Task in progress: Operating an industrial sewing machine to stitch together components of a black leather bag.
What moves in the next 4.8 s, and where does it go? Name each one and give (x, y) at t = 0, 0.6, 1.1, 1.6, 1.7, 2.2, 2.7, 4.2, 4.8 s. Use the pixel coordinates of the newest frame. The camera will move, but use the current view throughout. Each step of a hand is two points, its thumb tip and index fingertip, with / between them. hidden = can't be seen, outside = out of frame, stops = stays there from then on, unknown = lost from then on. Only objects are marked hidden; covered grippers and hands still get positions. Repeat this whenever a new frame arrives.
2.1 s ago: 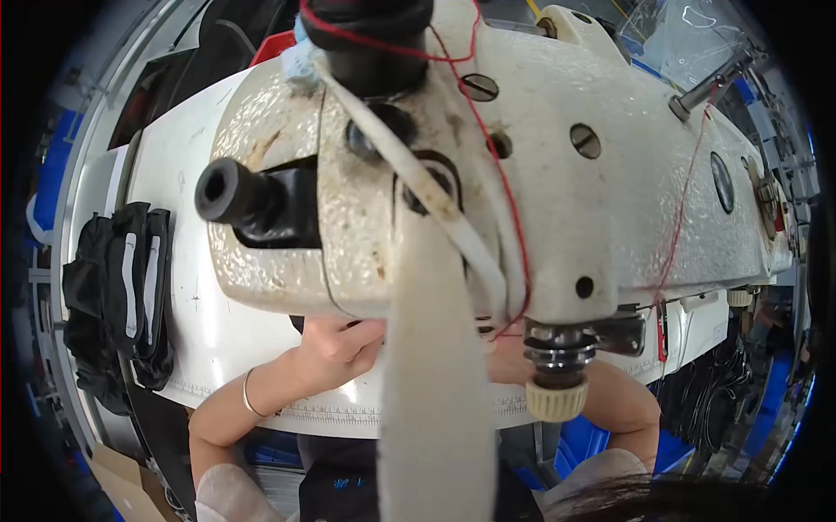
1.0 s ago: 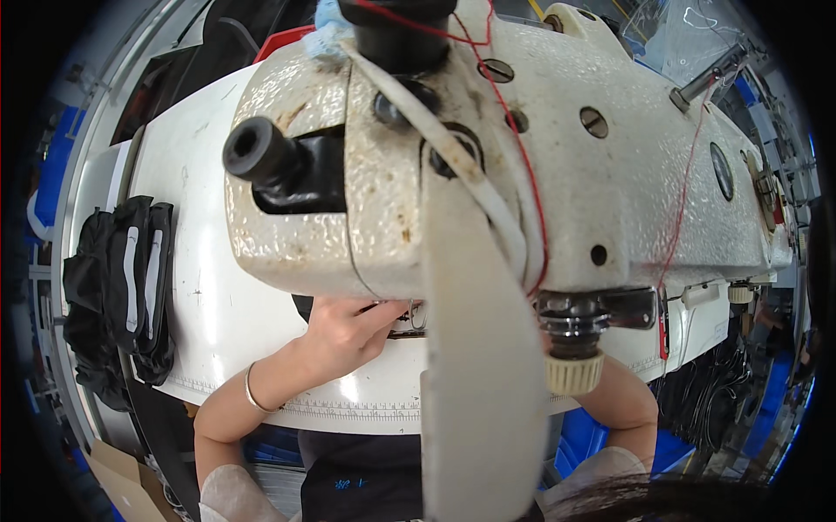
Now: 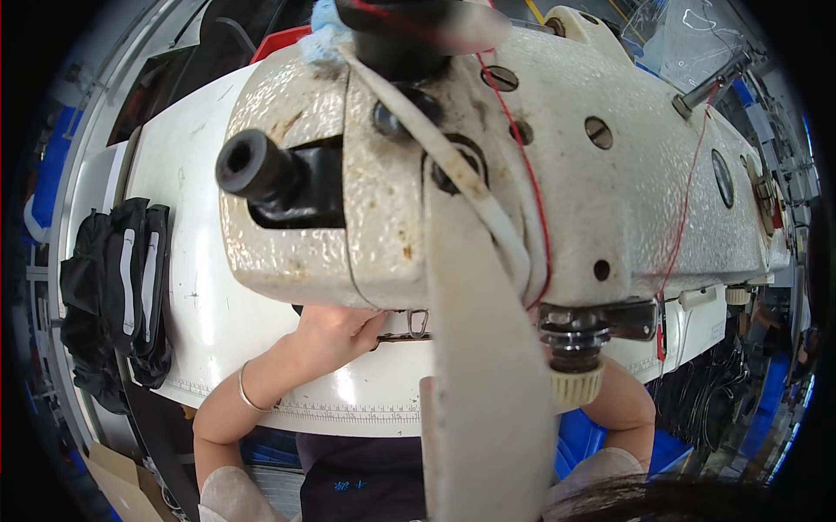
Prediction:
black zippered pouch: (298, 309) (296, 309) (308, 222) (302, 370) (301, 380) (329, 447) (322, 479) (339, 478) (356, 494)
left hand: (377, 315)/(394, 301) (373, 319)/(393, 304) (386, 303)/(408, 287) (325, 470)/(339, 466) (325, 479)/(337, 474) (336, 432)/(335, 416) (334, 468)/(345, 455) (347, 472)/(342, 458) (355, 487)/(352, 479)
right hand: (445, 309)/(432, 285) (441, 304)/(427, 289) (481, 234)/(471, 239) (382, 327)/(378, 283) (364, 306)/(359, 266) (367, 436)/(346, 436) (368, 469)/(354, 463) (380, 473)/(366, 459) (389, 488)/(376, 469)

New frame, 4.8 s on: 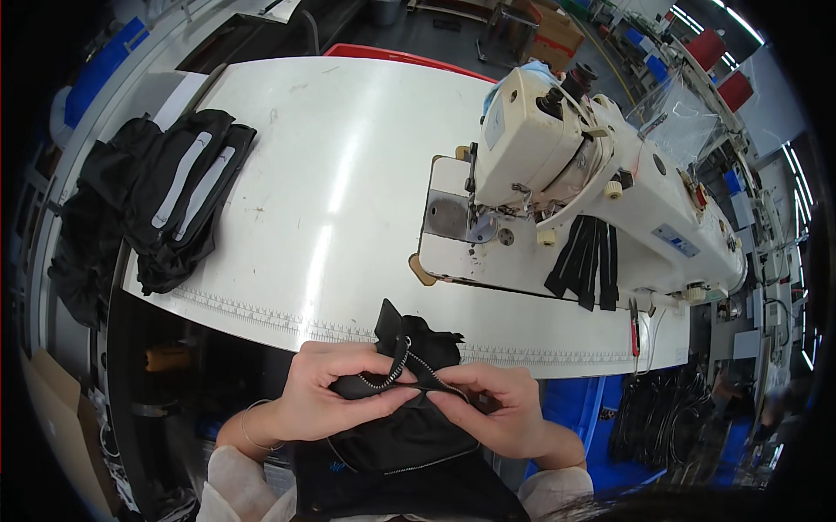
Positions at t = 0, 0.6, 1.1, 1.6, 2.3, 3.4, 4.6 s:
black zippered pouch: (402, 405) (360, 286) (359, 252) (295, 261) (278, 261) (301, 252) (355, 164)
left hand: (405, 395)/(410, 378) (353, 203)/(346, 180) (384, 356)/(381, 346) (245, 203)/(239, 201) (369, 327)/(366, 316) (394, 299)/(388, 293) (436, 184)/(451, 168)
right hand: (435, 401)/(429, 375) (404, 321)/(409, 313) (391, 341)/(387, 354) (514, 387)/(513, 386) (389, 330)/(399, 327) (446, 350)/(430, 332) (482, 304)/(474, 285)

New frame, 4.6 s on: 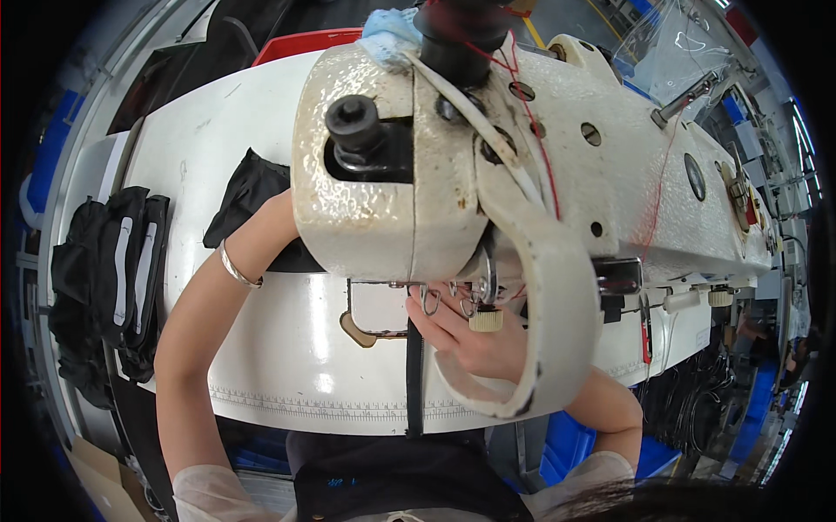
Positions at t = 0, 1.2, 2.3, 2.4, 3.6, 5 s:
black zippered pouch: (259, 215) (269, 216) (277, 231) (277, 229) (215, 266) (239, 311)
left hand: (365, 204)/(381, 177) (351, 290)/(371, 270) (361, 309)/(376, 281) (374, 299)/(384, 273) (362, 323)/(380, 294) (367, 314)/(383, 291)
right hand: (450, 338)/(435, 320) (433, 331)/(413, 309) (410, 288)/(397, 266) (413, 300)/(399, 278) (427, 326)/(423, 313) (415, 330)/(412, 314)

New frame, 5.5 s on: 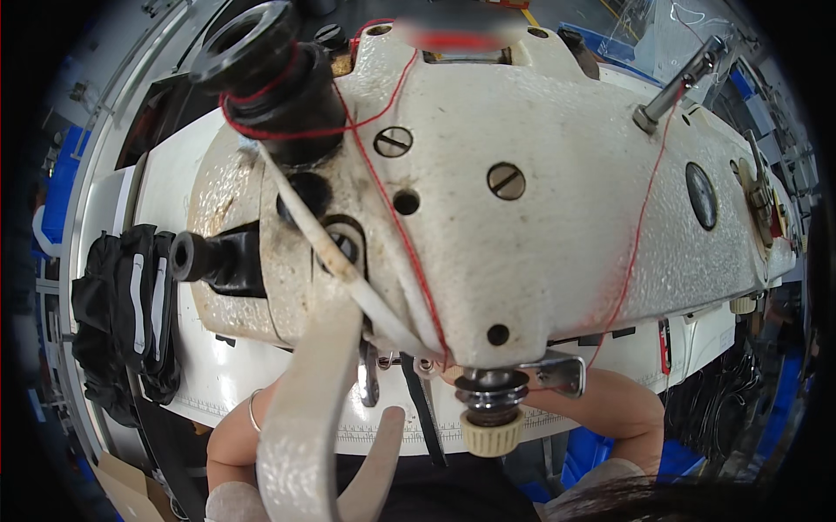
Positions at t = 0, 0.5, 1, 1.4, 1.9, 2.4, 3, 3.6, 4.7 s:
black zippered pouch: (229, 339) (242, 336) (255, 332) (269, 306) (269, 312) (270, 302) (263, 279) (265, 271) (274, 270)
left hand: (354, 355)/(351, 322) (382, 316)/(377, 291) (389, 343)/(390, 318) (379, 346)/(392, 321) (379, 355)/(394, 324) (372, 345)/(390, 322) (373, 329)/(389, 311) (375, 343)/(387, 325) (383, 321)/(389, 304)
right hand: (438, 343)/(442, 340) (442, 342)/(447, 340) (444, 361)/(437, 357) (446, 344)/(421, 335) (449, 361)/(432, 348) (438, 365)/(408, 345) (448, 353)/(427, 332) (454, 333)/(456, 321) (465, 336)/(455, 326)

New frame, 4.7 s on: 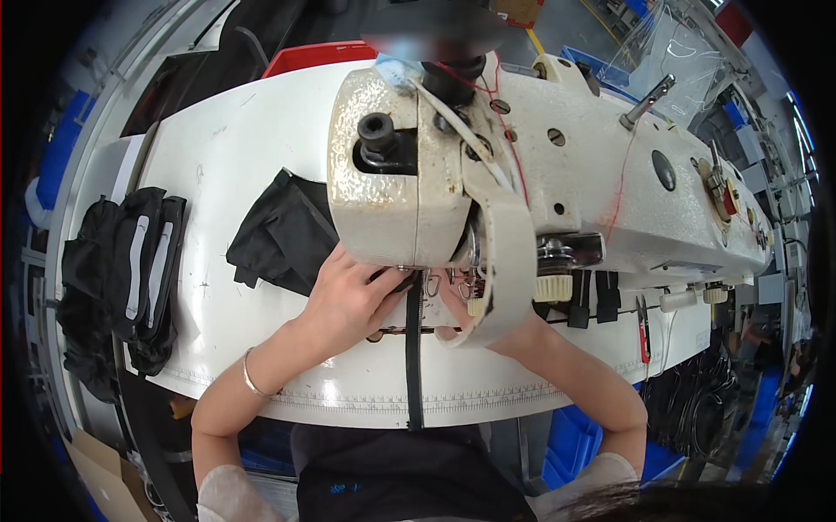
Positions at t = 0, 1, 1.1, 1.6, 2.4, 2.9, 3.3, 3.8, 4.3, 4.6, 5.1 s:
black zippered pouch: (290, 238) (292, 316) (291, 318) (292, 319) (363, 318) (367, 321) (313, 286) (364, 323) (361, 323) (355, 317) (313, 305)
left hand: (392, 294)/(400, 277) (387, 343)/(407, 315) (388, 345)/(407, 316) (392, 338)/(409, 314) (380, 420)/(388, 406) (377, 423)/(398, 401) (267, 251)/(271, 252) (400, 405)/(406, 389) (400, 403)/(410, 387) (394, 385)/(411, 365) (384, 308)/(405, 292)
right hand: (464, 315)/(456, 305) (445, 351)/(435, 336) (446, 349)/(436, 335) (439, 347)/(429, 336) (444, 392)/(428, 381) (443, 400)/(430, 388) (447, 404)/(436, 389) (450, 412)/(437, 390) (449, 405)/(437, 389) (456, 391)/(439, 365) (427, 333)/(418, 308)

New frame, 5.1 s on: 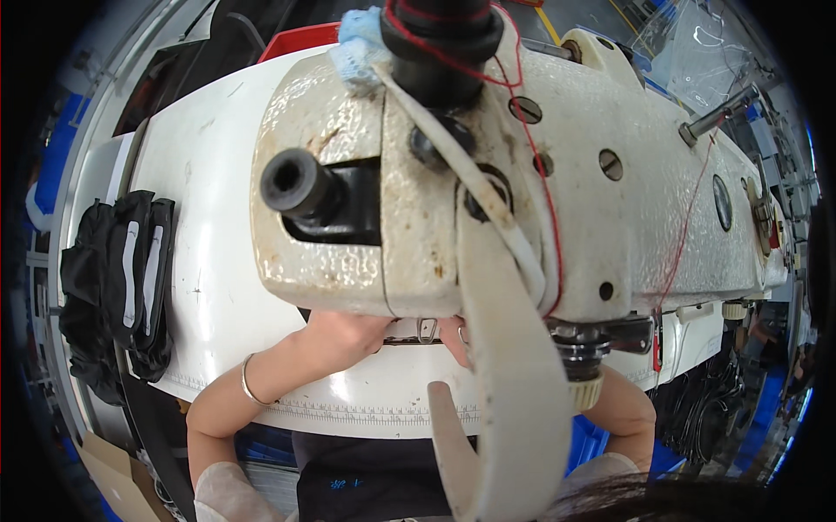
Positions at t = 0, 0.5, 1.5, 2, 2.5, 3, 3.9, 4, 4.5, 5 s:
black zippered pouch: (306, 315) hidden hidden (307, 311) (303, 310) (304, 312) (326, 176) (325, 177) (385, 417) (406, 436)
left hand: (382, 316)/(403, 300) (368, 335)/(392, 324) (383, 338)/(403, 326) (395, 335)/(410, 323) (388, 336)/(403, 318) (387, 339)/(404, 321) (382, 265)/(386, 245) (377, 260)/(377, 243) (321, 382)/(322, 368) (316, 408)/(301, 398)

